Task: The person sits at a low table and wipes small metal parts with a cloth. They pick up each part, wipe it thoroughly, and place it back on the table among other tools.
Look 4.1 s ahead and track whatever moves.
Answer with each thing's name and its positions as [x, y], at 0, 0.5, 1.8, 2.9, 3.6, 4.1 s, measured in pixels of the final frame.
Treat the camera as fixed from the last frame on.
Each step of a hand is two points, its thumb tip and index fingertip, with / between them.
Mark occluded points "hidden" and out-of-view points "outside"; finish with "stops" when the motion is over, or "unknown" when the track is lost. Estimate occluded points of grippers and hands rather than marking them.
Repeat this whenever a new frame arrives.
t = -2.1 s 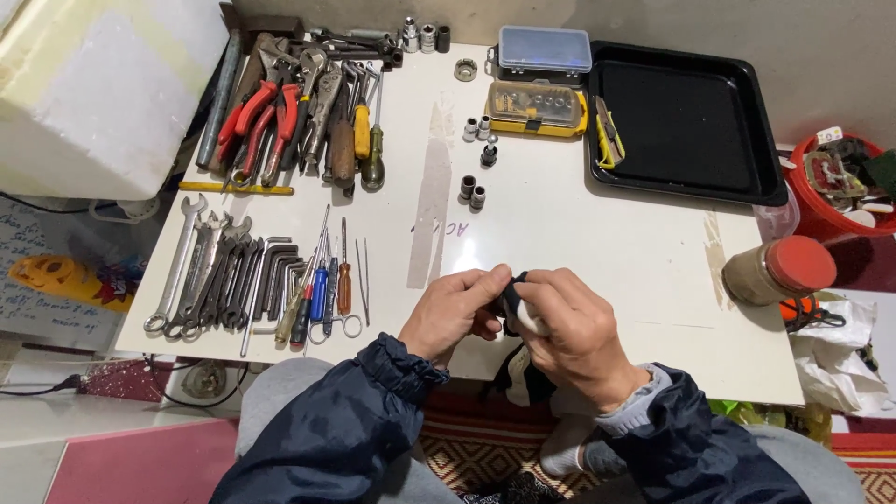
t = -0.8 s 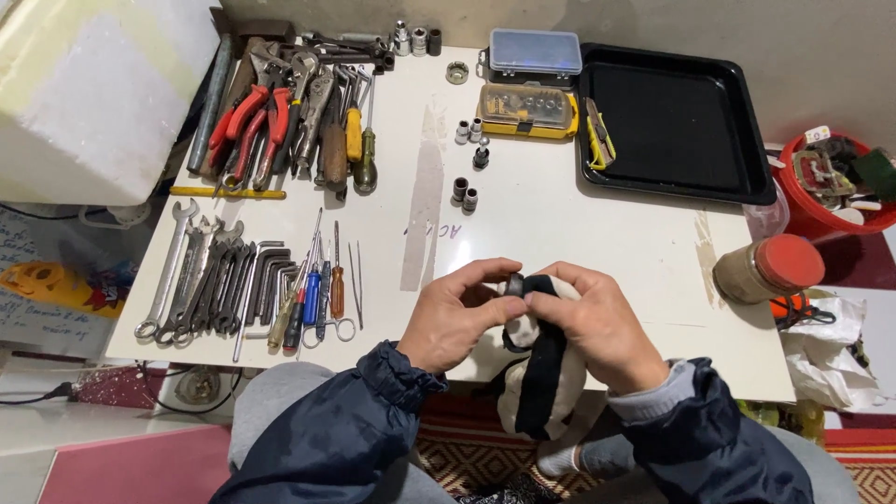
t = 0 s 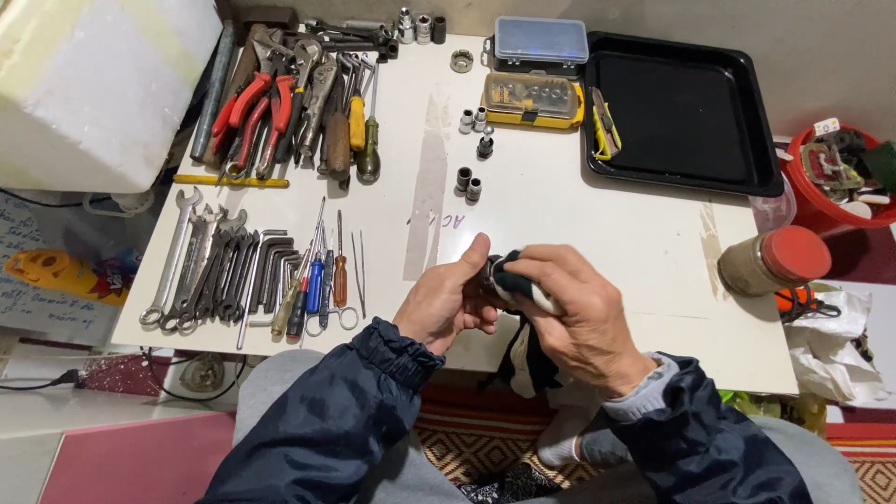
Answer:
black and white striped cloth: [526, 329] [546, 335] [525, 334] [541, 313] [549, 334] [529, 331]
dark notched metal ring: [491, 277] [510, 264] [500, 275] [497, 266] [505, 268] [501, 280]
left hand: [483, 236]/[506, 285] [518, 273]/[510, 243] [502, 254]/[511, 254] [483, 242]/[504, 258] [501, 253]/[504, 244] [494, 251]/[512, 271]
right hand: [514, 289]/[505, 268] [541, 283]/[539, 254] [507, 304]/[497, 264] [530, 270]/[532, 238] [544, 270]/[544, 245] [520, 289]/[514, 263]

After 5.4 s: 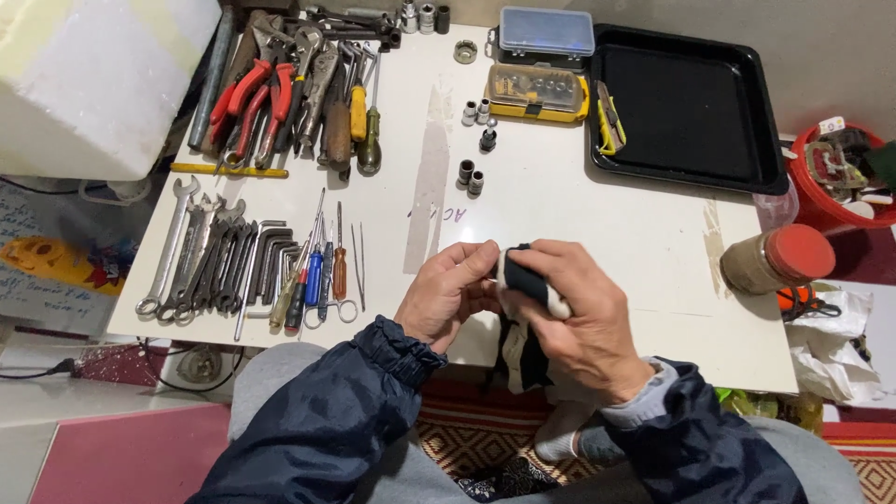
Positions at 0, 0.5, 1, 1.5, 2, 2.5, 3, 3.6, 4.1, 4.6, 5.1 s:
black and white striped cloth: [524, 322] [528, 326] [577, 311] [565, 331] [565, 329] [567, 315] [563, 301] [551, 235] [550, 247] [551, 258] [554, 237]
dark notched metal ring: hidden hidden [501, 258] [495, 259] [468, 186] [451, 119] [449, 89] [462, 34] [469, 29] [473, 30] [476, 31]
left hand: [492, 246]/[498, 255] [503, 254]/[505, 250] [505, 270]/[502, 238] [513, 274]/[491, 242] [482, 183]/[460, 187] [461, 120]/[438, 124] [460, 93]/[435, 96] [471, 47]/[450, 41] [480, 36]/[457, 37] [483, 38]/[460, 39] [483, 41]/[462, 45]
right hand: [505, 289]/[512, 254] [507, 287]/[511, 255] [577, 234]/[587, 208] [533, 263]/[539, 239] [536, 242]/[549, 223] [544, 240]/[548, 219] [546, 234]/[553, 216] [544, 242]/[553, 222] [542, 256]/[549, 235] [541, 267]/[550, 246] [544, 245]/[552, 223]

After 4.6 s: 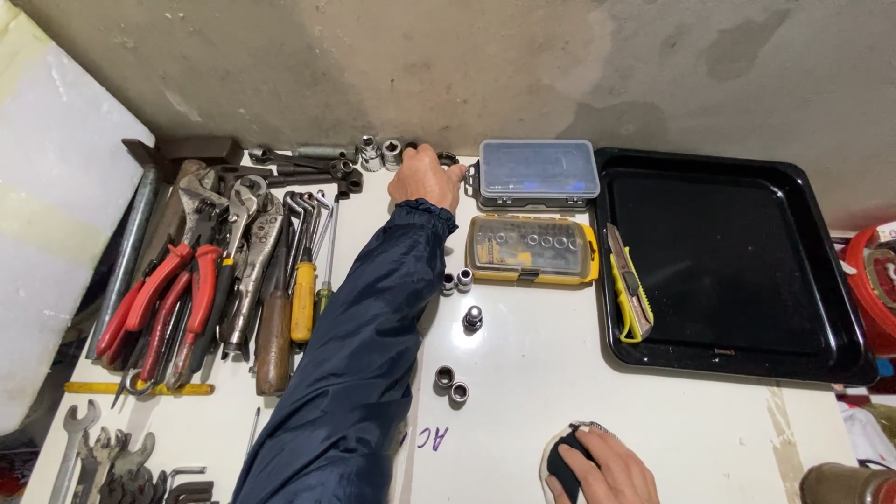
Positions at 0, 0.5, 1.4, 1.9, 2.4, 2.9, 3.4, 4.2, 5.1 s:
black and white striped cloth: [563, 463] [565, 470] outside outside outside outside outside outside outside
steel socket: [444, 379] [444, 379] [444, 379] [444, 379] [436, 368] [429, 363] outside outside outside
left hand: [461, 165]/[433, 166] [460, 166]/[437, 171] [426, 337]/[433, 312] [434, 386]/[446, 353] [443, 382]/[442, 355] [424, 373]/[418, 347] outside/[459, 486] outside outside
right hand: [550, 475]/[561, 446] [553, 481]/[562, 448] [557, 483]/[563, 453] [557, 487]/[565, 458] [557, 487]/[564, 457] [554, 487]/[564, 455] [636, 424]/[629, 411] outside outside

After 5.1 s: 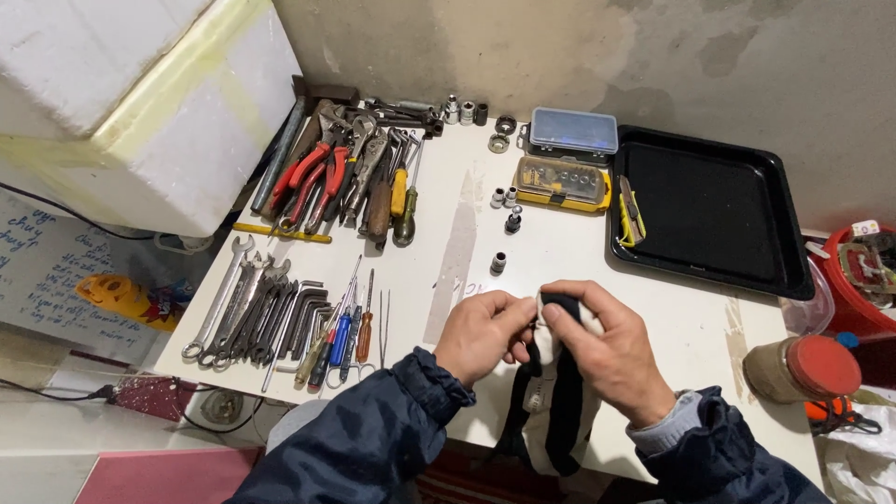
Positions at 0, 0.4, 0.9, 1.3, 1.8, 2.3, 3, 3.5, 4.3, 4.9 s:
black and white striped cloth: [553, 385] [562, 382] [551, 389] [553, 387] [562, 372] [564, 372] [564, 367] [567, 368] [554, 373] [550, 376]
steel socket: [538, 307] [542, 305] [537, 298] [533, 293] [529, 288] [547, 300] [546, 296] [548, 301] [540, 304] hidden
left hand: [535, 301]/[530, 324] [548, 308]/[548, 291] [534, 299]/[534, 317] [531, 302]/[531, 315] [514, 280]/[520, 295] [536, 297]/[541, 307] [528, 294]/[547, 303] [534, 296]/[554, 312] [535, 296]/[549, 312] [526, 292]/[542, 306]
right hand: [548, 313]/[542, 293] [556, 303]/[549, 285] [545, 310]/[540, 290] [545, 307]/[542, 286] [579, 287]/[575, 257] [586, 276]/[582, 260] [589, 270]/[579, 254] [589, 273]/[582, 259] [560, 295]/[559, 268] [540, 310]/[544, 282]

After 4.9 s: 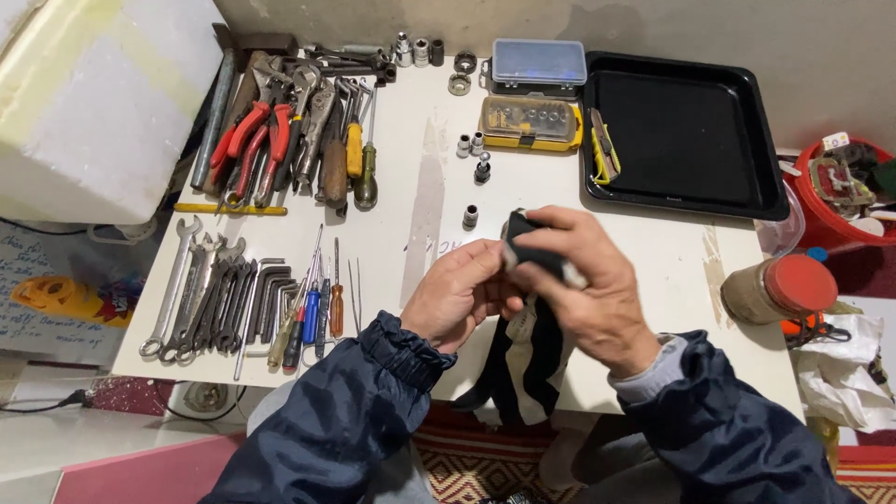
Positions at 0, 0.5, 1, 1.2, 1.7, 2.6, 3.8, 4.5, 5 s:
left hand: [499, 247]/[517, 259] [500, 247]/[519, 259] [501, 247]/[523, 262] [517, 258]/[533, 268] [508, 251]/[527, 248] [507, 253]/[525, 242] [497, 246]/[523, 237] [495, 251]/[518, 242] [506, 253]/[527, 242]
right hand: [514, 266]/[515, 235] [513, 260]/[513, 228] [549, 227]/[543, 209] [536, 243]/[533, 221] [524, 247]/[528, 220] [531, 239]/[540, 219] [528, 256]/[534, 232] [509, 275]/[509, 257] [530, 250]/[537, 228]

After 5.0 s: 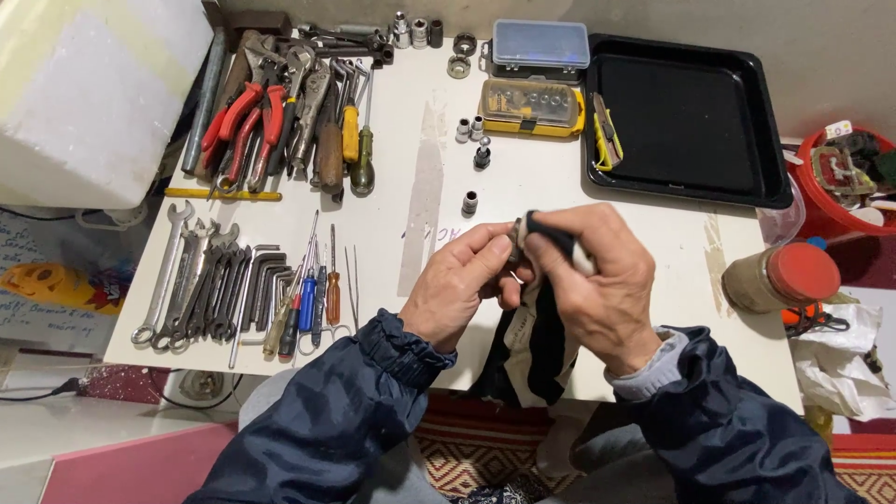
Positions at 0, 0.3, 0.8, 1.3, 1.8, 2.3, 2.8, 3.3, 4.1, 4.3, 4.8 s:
black and white striped cloth: [532, 325] [535, 325] [530, 328] [528, 327] [534, 323] [522, 329] [523, 327] [529, 321] [552, 300] [553, 299] [531, 292]
steel socket: [515, 245] [519, 253] [513, 250] [512, 250] [518, 250] [513, 239] [515, 242] [517, 246] [519, 242] [534, 253] [519, 242]
left hand: [506, 239]/[527, 229] [512, 242]/[535, 236] [506, 242]/[521, 233] [504, 242]/[520, 228] [508, 240]/[531, 230] [503, 248]/[512, 234] [508, 250]/[516, 233] [507, 251]/[520, 234] [507, 245]/[523, 232] [522, 255]/[519, 233] [516, 244]/[518, 229]
right hand: [532, 236]/[539, 213] [535, 232]/[540, 211] [523, 242]/[527, 223] [525, 245]/[532, 227] [535, 234]/[544, 213] [515, 260]/[522, 242] [529, 239]/[538, 227] [532, 230]/[544, 218] [578, 199]/[567, 191] [582, 202]/[564, 192] [550, 243]/[568, 192]

